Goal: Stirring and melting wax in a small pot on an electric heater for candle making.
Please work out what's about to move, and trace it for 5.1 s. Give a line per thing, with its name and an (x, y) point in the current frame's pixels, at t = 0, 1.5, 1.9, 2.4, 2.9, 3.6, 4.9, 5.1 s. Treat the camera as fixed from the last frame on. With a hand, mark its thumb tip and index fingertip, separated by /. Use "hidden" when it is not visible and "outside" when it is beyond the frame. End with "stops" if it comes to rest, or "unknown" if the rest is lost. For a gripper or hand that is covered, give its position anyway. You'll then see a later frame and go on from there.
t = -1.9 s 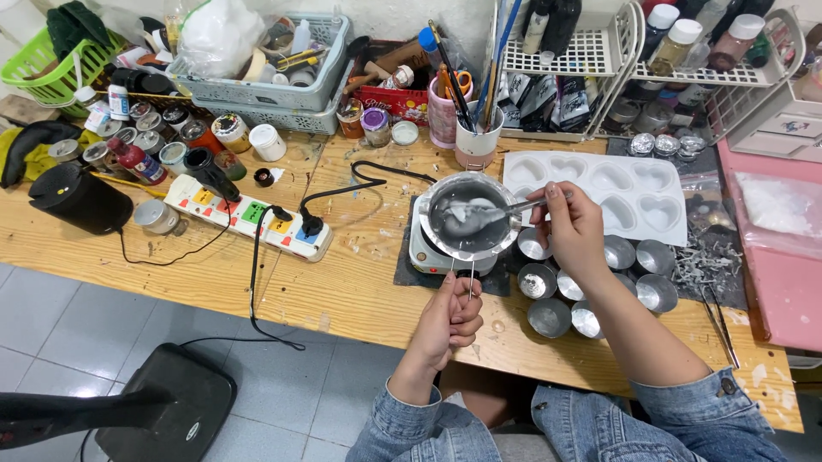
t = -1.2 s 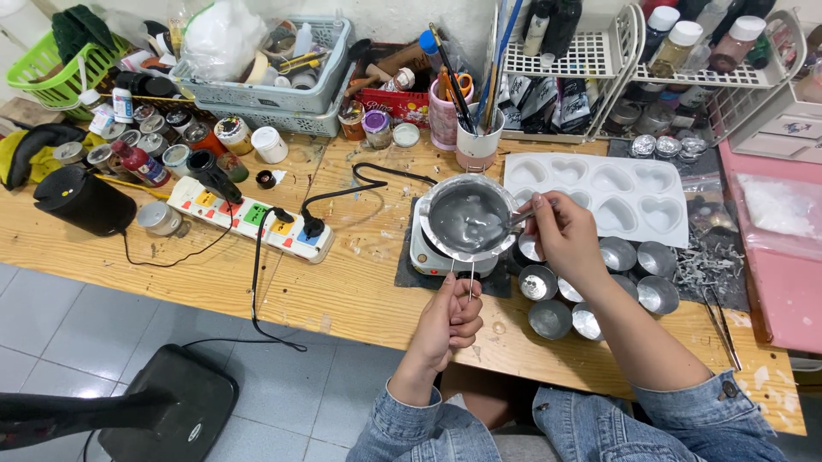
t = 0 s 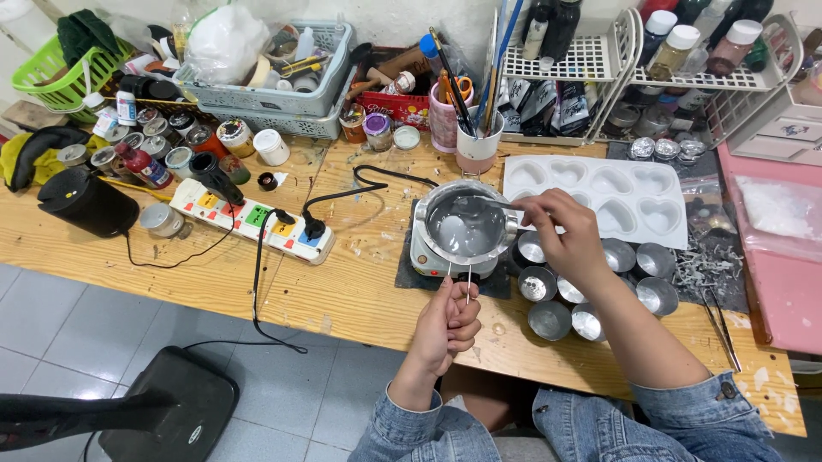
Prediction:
metal spoon: (498, 204) (504, 221) (503, 226) (499, 209) (506, 234) (504, 224) (510, 231) (505, 240)
right hand: (527, 206)/(517, 204) (523, 220)/(515, 221) (535, 211)/(517, 219) (524, 230)/(519, 219) (526, 229)/(518, 228) (533, 233)/(522, 226) stops

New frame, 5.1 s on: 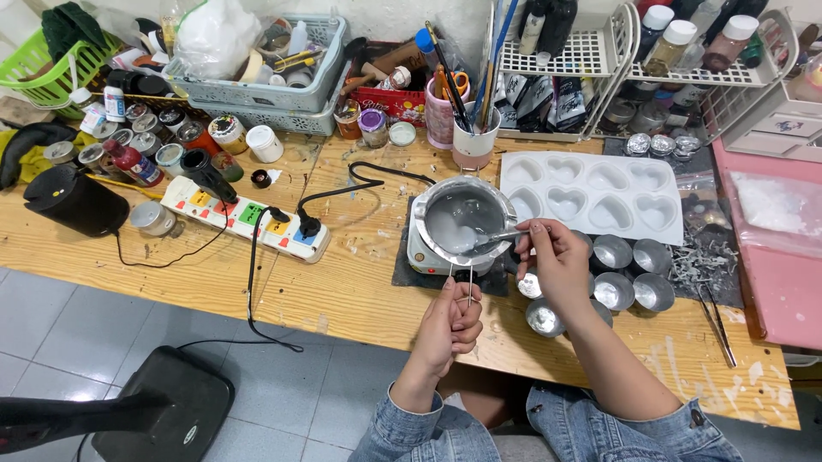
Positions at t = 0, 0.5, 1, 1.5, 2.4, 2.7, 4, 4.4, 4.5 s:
metal spoon: (503, 237) (498, 211) (496, 234) (491, 218) (498, 233) (492, 229) (501, 232) (499, 214) (497, 210)
right hand: (535, 225)/(518, 229) (528, 230)/(520, 222) (535, 220)/(518, 226) (524, 248)/(508, 232) (531, 239)/(523, 230) (530, 244)/(521, 234) (532, 227)/(517, 226) (538, 231)/(528, 224) (532, 237)/(522, 226)

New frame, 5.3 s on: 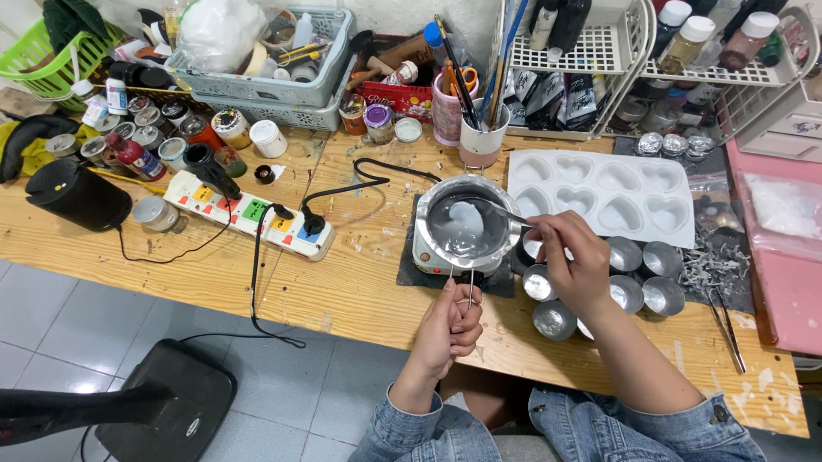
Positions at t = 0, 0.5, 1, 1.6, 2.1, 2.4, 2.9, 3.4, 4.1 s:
metal spoon: (506, 213) (509, 223) (509, 220) (512, 217) (514, 230) (506, 216) (512, 235) (505, 217) (499, 249)
right hand: (542, 226)/(532, 220) (538, 242)/(534, 235) (546, 207)/(531, 211) (546, 218)/(536, 217) (539, 222)/(528, 225) (559, 215)/(545, 213) (542, 224)/(529, 227) (549, 230)/(533, 226) (519, 264)/(510, 250)

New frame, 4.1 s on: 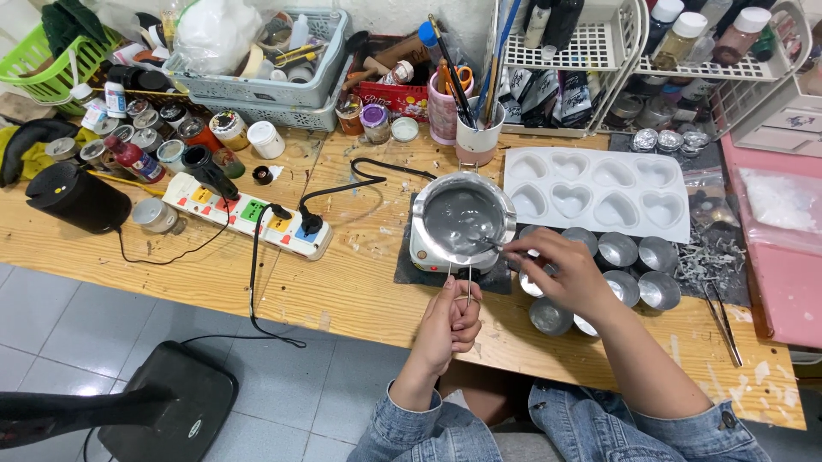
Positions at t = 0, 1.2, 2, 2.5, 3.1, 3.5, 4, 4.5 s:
metal spoon: (496, 246) (506, 217) (505, 226) (511, 201) (508, 222) (504, 195) (508, 221) (489, 198)
right hand: (516, 261)/(507, 247) (551, 217)/(535, 214) (536, 217)/(521, 217) (565, 211)/(553, 209) (543, 206)/(528, 210) (547, 205)/(533, 199) (537, 207)/(524, 210) (508, 216)/(505, 203)

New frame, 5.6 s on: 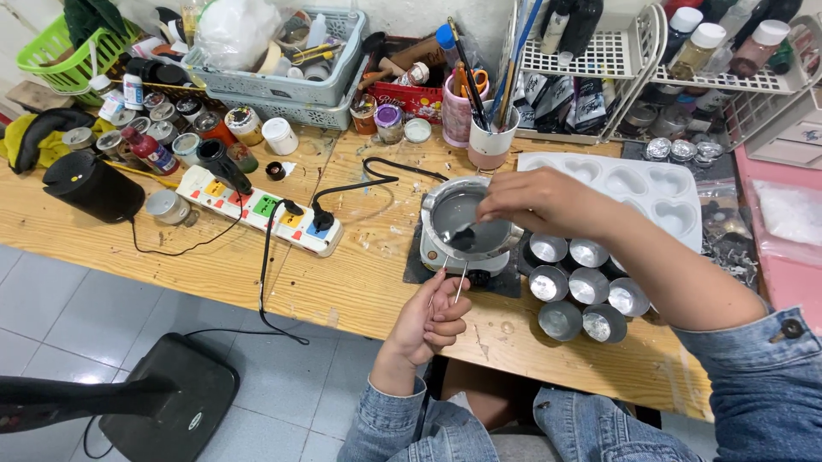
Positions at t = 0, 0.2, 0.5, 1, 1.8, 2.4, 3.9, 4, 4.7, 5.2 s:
metal spoon: (471, 228) (478, 224) (477, 201) (464, 183) (508, 198) (515, 212) (479, 222) (485, 201) (489, 187) (510, 213)
left hand: (442, 271)/(465, 288) (447, 276)/(468, 273) (442, 261)/(475, 274) (435, 254)/(451, 281) (445, 258)/(454, 286) (462, 265)/(485, 290) (452, 269)/(476, 277) (449, 271)/(465, 271) (443, 267)/(424, 250) (443, 263)/(422, 247)
right hand: (491, 221)/(480, 217) (492, 219)/(483, 213) (498, 191)/(487, 189) (494, 175)/(475, 176) (538, 186)/(529, 186) (524, 192)/(531, 191) (503, 216)/(488, 215) (510, 203)/(495, 199) (526, 187)/(506, 182) (529, 208)/(525, 203)

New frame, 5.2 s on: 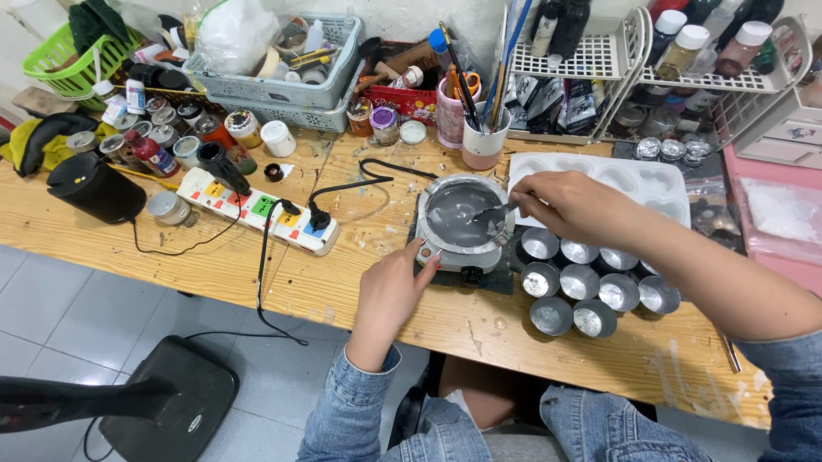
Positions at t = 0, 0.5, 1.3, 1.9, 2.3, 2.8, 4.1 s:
metal spoon: (502, 209) (486, 202) (441, 211) (498, 184) (448, 186) (450, 238) (500, 236)
left hand: (438, 260)/(418, 244) (435, 261)/(414, 244) (426, 254)/(411, 235) (426, 253)/(412, 231) (427, 252)/(412, 234) (425, 252)/(412, 231) (452, 286)/(453, 269)
right hand: (520, 204)/(516, 199) (469, 162)/(481, 163) (469, 212)/(448, 213) (497, 158)/(499, 165) (454, 179)/(448, 173) (473, 238)/(453, 239) (527, 234)/(516, 225)

